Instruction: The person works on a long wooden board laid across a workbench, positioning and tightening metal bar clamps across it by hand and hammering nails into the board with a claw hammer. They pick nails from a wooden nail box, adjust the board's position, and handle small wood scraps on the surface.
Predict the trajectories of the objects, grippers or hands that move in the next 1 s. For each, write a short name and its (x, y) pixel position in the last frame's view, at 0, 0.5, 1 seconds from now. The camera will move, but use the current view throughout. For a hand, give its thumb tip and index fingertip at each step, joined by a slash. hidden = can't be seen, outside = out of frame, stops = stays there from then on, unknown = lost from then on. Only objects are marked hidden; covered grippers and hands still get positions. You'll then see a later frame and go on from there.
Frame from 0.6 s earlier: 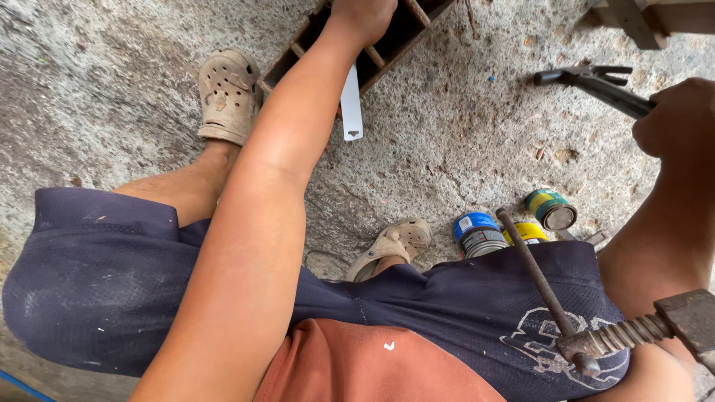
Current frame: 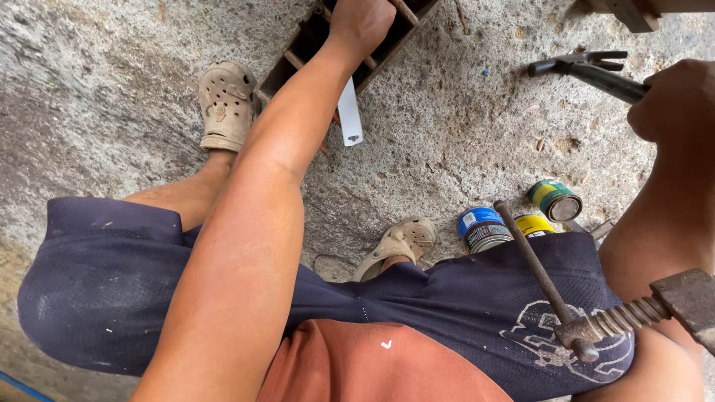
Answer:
left hand: (376, 6)/(374, 16) (368, 13)/(371, 14) outside
right hand: (639, 111)/(644, 100) (636, 102)/(643, 92) (628, 95)/(636, 86)

